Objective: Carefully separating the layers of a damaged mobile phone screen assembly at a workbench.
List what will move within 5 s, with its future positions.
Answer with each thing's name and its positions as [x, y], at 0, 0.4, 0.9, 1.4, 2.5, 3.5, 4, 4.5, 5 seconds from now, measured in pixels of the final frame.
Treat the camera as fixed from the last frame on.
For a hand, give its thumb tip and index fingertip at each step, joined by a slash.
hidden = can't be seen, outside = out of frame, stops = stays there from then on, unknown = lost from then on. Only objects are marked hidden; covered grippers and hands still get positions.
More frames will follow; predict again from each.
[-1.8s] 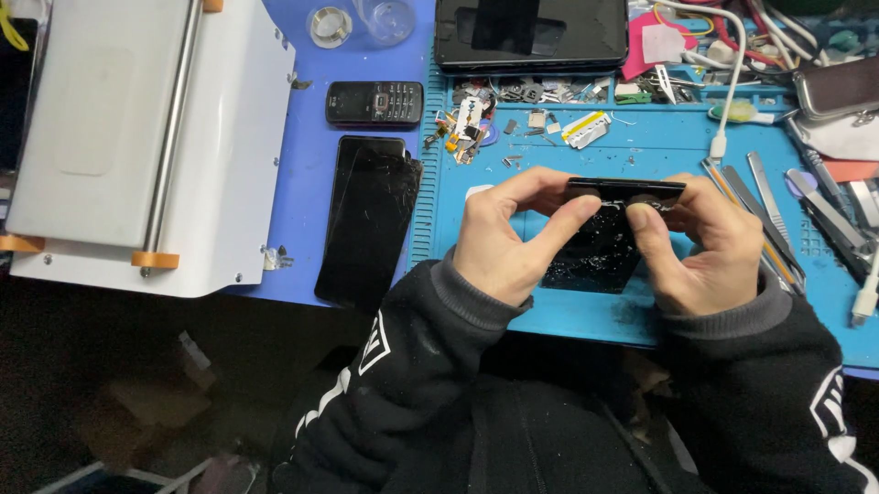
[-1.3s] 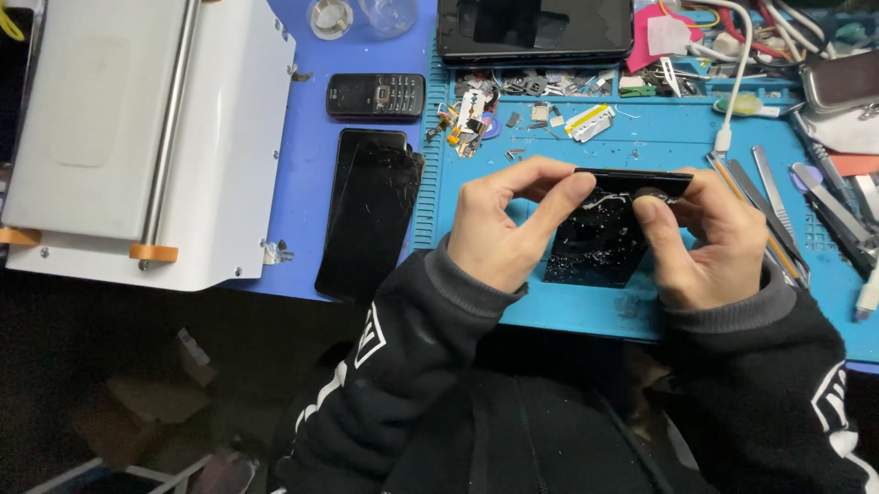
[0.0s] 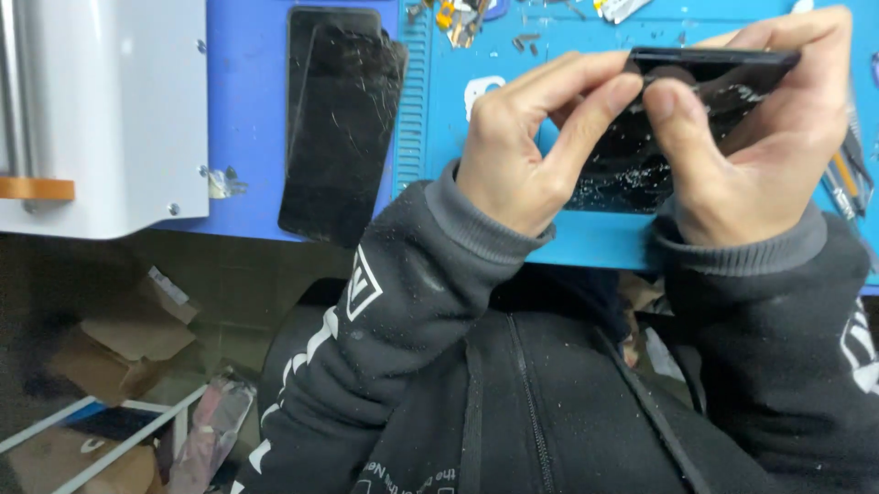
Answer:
black phone display panel with glue residue: [669, 128] [667, 126] [659, 134] [655, 140] [660, 143] stops
left hand: [625, 95]/[628, 68] [616, 90]/[618, 76] [615, 98]/[619, 76] [614, 101]/[611, 81] [620, 108]/[620, 94] [622, 110]/[623, 99] stops
right hand: [660, 107]/[740, 69] [650, 73]/[718, 67] [644, 73]/[706, 61] [635, 89]/[700, 63] [639, 104]/[722, 68] [639, 99]/[716, 79] [644, 101]/[719, 82] [653, 97]/[716, 77] [673, 112]/[719, 72]

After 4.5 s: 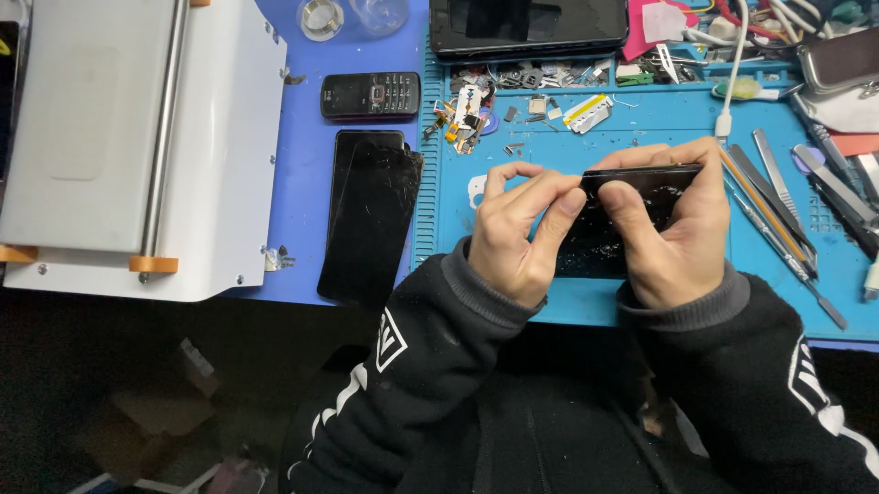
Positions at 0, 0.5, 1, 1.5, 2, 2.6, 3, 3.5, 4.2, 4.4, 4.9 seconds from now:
right hand: [610, 189]/[655, 175] [626, 200]/[656, 171] [627, 204]/[653, 174] [629, 211]/[648, 172] [628, 217]/[644, 173] [631, 205]/[631, 185] [642, 186]/[647, 182] [658, 185]/[675, 202] [669, 199]/[676, 191] [699, 177]/[693, 179] [694, 194]/[690, 184]

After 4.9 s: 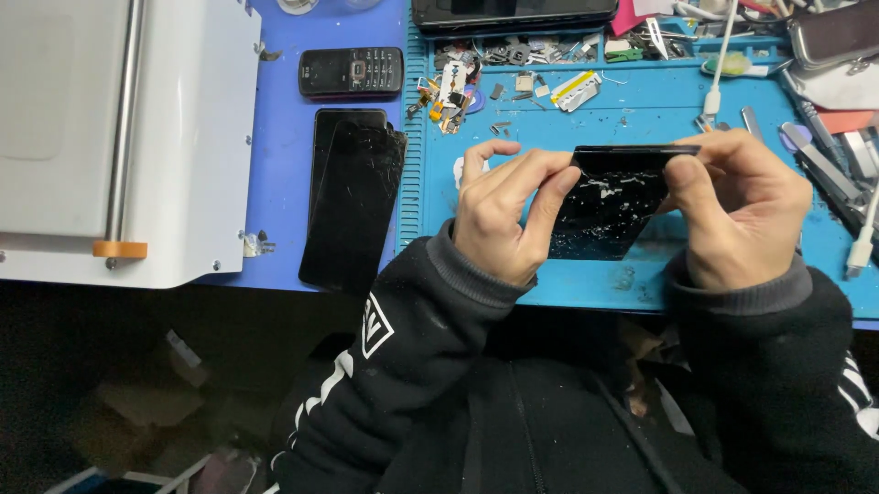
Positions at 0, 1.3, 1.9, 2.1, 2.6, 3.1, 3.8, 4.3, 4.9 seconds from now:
right hand: [680, 171]/[677, 161] [674, 164]/[673, 174] [662, 168]/[674, 160] [674, 181]/[680, 178] [668, 185]/[679, 166] [664, 186]/[677, 172] [699, 179]/[676, 177] [671, 187]/[666, 195] [685, 179]/[673, 175]

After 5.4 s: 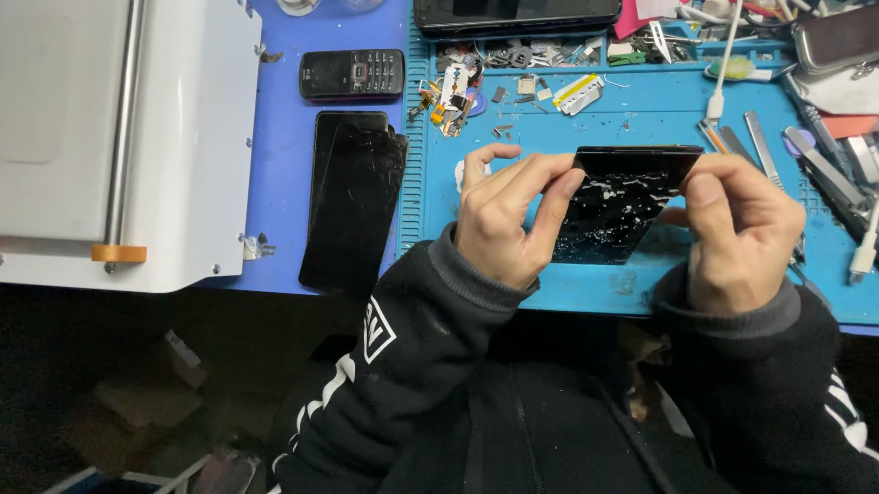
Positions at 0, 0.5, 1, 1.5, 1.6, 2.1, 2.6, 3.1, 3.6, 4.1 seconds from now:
left hand: [573, 181]/[574, 174] [578, 178]/[589, 145] [576, 177]/[589, 136] [577, 181]/[588, 144] [575, 182]/[585, 144] [577, 184]/[584, 153] stops
right hand: [680, 187]/[676, 190] [664, 191]/[667, 178] [664, 187]/[669, 166] [648, 197]/[654, 174] [667, 195]/[664, 186] [654, 200]/[658, 180] [649, 192]/[653, 175] [647, 190]/[651, 171] [644, 186]/[645, 171] [641, 185]/[646, 181]

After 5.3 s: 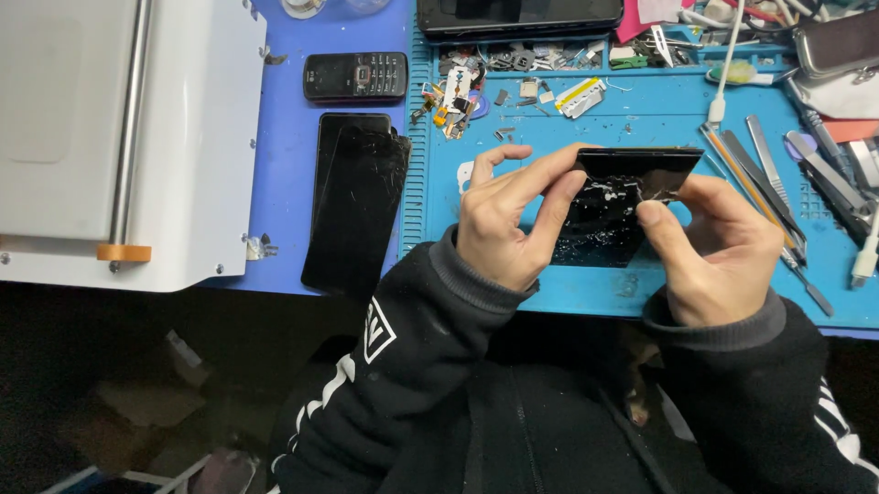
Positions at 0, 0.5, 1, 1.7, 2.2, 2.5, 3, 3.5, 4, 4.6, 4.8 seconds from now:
right hand: [643, 204]/[657, 172] [642, 192]/[647, 175] [647, 182]/[651, 180] [660, 204]/[664, 183] [671, 201]/[677, 188] [662, 188]/[661, 192] [665, 185]/[664, 199] [680, 195]/[667, 199] [672, 198]/[665, 202] [676, 196]/[667, 200] [664, 195]/[662, 188]

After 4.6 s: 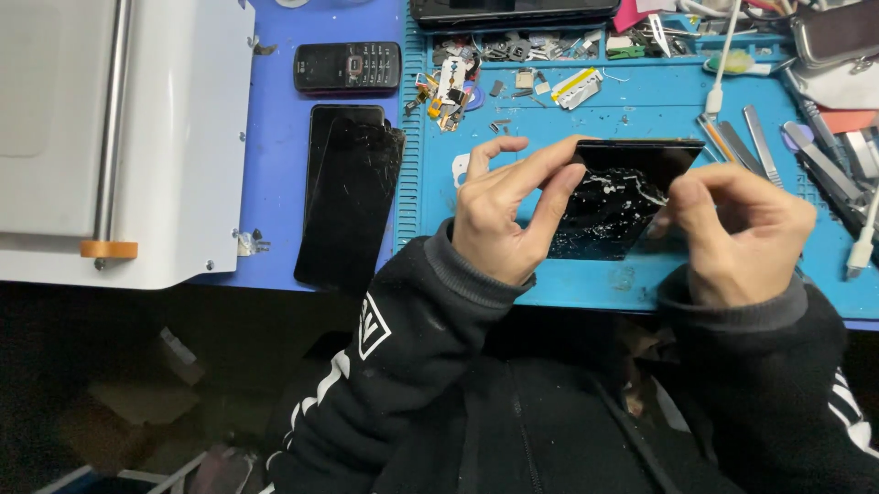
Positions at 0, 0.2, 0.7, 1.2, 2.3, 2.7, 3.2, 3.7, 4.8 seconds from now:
left hand: [576, 179]/[581, 144] [575, 176]/[579, 143] [576, 179]/[580, 145] [577, 184]/[585, 153] [577, 183]/[585, 151] [577, 181]/[585, 149] [575, 180]/[583, 148] [581, 178]/[591, 146] [581, 184]/[568, 163]
right hand: [673, 190]/[663, 194] [661, 190]/[658, 182] [665, 176]/[662, 180] [663, 173]/[664, 177] [643, 195]/[638, 183] [657, 179]/[647, 183] [657, 164]/[644, 170] [649, 168]/[640, 167] [677, 172]/[653, 156]

